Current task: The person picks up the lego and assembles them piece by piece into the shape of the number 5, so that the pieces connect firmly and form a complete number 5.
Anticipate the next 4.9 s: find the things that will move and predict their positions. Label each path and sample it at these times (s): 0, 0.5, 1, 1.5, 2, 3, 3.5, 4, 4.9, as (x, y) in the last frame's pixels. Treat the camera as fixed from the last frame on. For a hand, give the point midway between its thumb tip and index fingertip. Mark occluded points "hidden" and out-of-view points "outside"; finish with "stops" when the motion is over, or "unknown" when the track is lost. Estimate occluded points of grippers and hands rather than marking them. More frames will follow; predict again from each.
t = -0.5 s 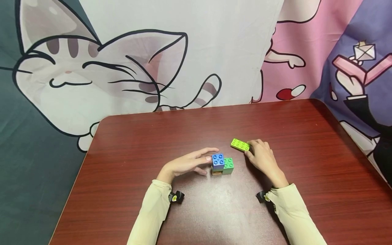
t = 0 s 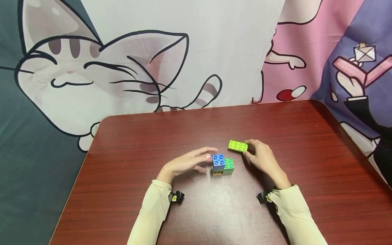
lime green flat lego plate: (238, 146) (237, 145) (236, 145) (234, 145) (233, 146) (229, 149) (227, 151) (225, 157) (225, 158)
right hand: (245, 148) (245, 148) (243, 148) (242, 149) (241, 149) (237, 153) (236, 154) (233, 159) (233, 159)

